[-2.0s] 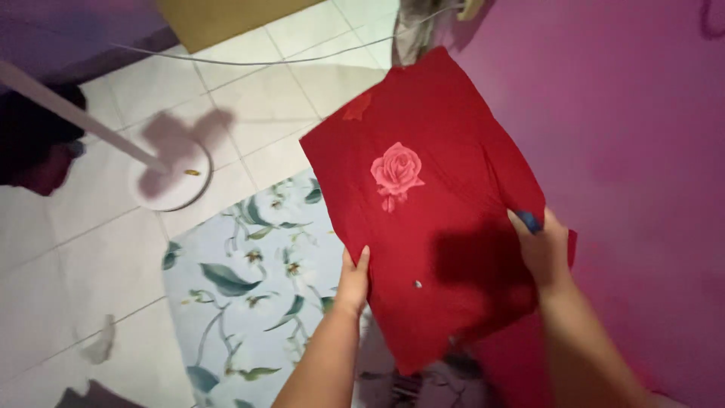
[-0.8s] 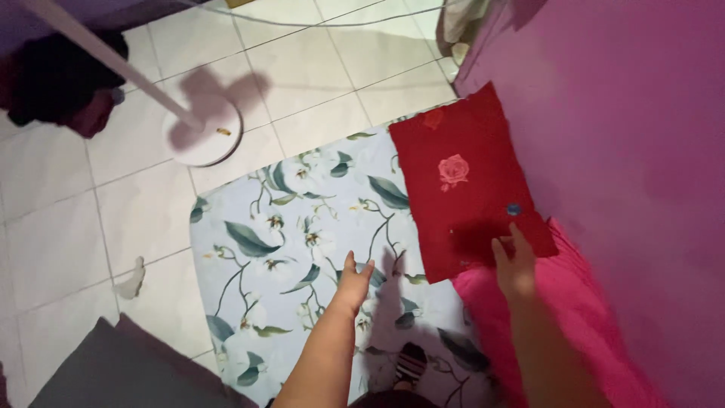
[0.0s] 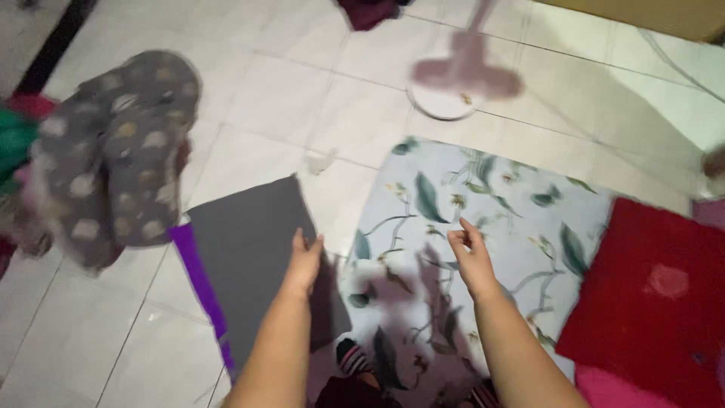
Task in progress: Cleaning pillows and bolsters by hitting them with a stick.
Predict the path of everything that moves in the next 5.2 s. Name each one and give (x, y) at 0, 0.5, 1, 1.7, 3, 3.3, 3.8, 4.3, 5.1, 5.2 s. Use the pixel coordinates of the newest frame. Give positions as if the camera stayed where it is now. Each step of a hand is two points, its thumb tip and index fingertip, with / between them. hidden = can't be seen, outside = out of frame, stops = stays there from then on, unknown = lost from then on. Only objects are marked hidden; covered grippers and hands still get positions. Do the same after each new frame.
plain gray pillow: (263, 272) (263, 272) (267, 254) (342, 243) (675, 367) stops
purple pillow with circles: (202, 289) (202, 289) (202, 289) (202, 289) (202, 289) (202, 289) (202, 289) (202, 289) (202, 289) (235, 261)
left hand: (321, 236)/(298, 229) (212, 316)/(199, 326) (250, 316)/(217, 333) (304, 292)/(279, 300) (631, 397)/(597, 381) (621, 367)/(592, 358) (488, 291)/(475, 290) (292, 271)/(301, 279) (218, 343)/(213, 355) (221, 340)/(220, 349)
right hand: (451, 237)/(461, 219) (316, 239)/(330, 232) (298, 265)/(327, 254) (364, 229)/(369, 220) outside outside (604, 317)/(604, 304) (388, 238)/(392, 225) (289, 266)/(313, 254) (288, 265)/(315, 251)

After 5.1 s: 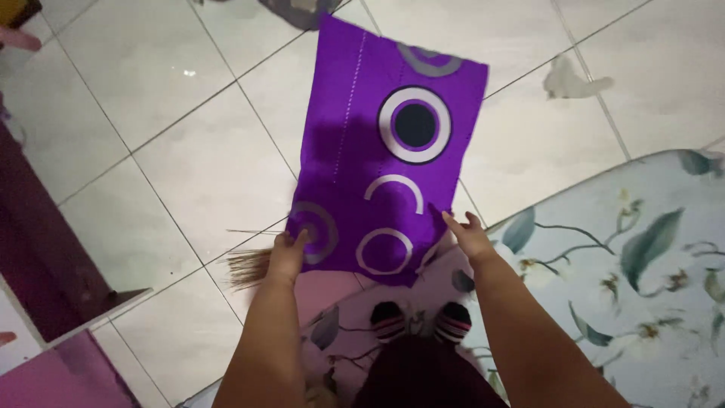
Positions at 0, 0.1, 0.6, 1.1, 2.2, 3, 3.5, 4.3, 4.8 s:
purple pillow with circles: (385, 159) (387, 155) (368, 163) (482, 225) outside outside outside outside outside
left hand: (305, 232)/(287, 233) (307, 227)/(295, 228) (299, 238)/(275, 249) (329, 252)/(319, 256) outside outside outside outside outside
right hand: (443, 215)/(467, 214) (437, 208)/(466, 208) (393, 205)/(393, 201) (589, 267)/(567, 254) outside outside outside outside outside

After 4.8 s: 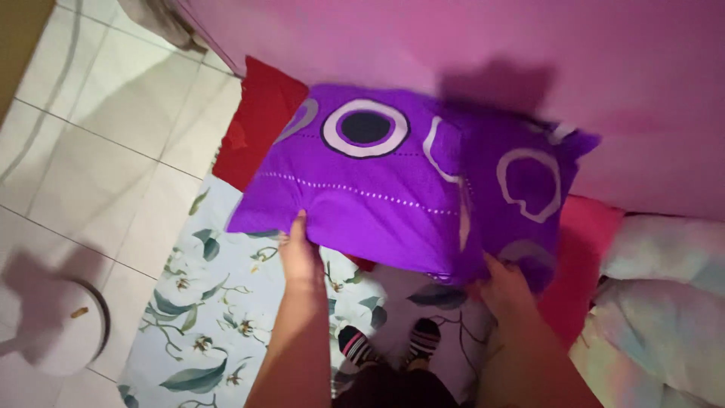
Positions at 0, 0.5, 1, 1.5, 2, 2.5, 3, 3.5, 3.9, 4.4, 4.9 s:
purple pillow with circles: (413, 181) (431, 197) (413, 184) (412, 183) (412, 183) (412, 183) (412, 183) hidden hidden hidden hidden
left hand: (300, 213)/(294, 202) (316, 132)/(309, 118) (332, 211)/(307, 208) (366, 236)/(323, 208) (274, 340)/(215, 312) outside outside outside outside outside outside
right hand: (480, 279)/(482, 250) (581, 189)/(561, 176) (519, 239)/(531, 233) (454, 245)/(465, 214) (369, 288)/(372, 240) outside outside outside outside outside outside

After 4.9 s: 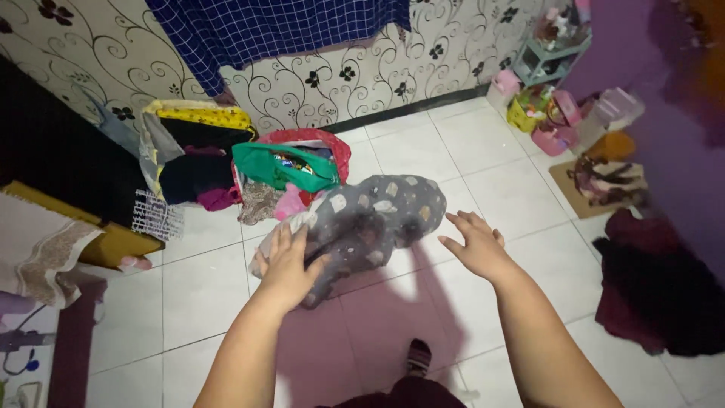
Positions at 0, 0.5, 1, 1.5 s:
left hand: (329, 260)/(303, 224) (338, 206)/(312, 188) (341, 179)/(323, 169) (349, 221)/(331, 213)
right hand: (441, 241)/(449, 218) (421, 183)/(418, 171) (403, 173)/(410, 157) (404, 206)/(408, 201)

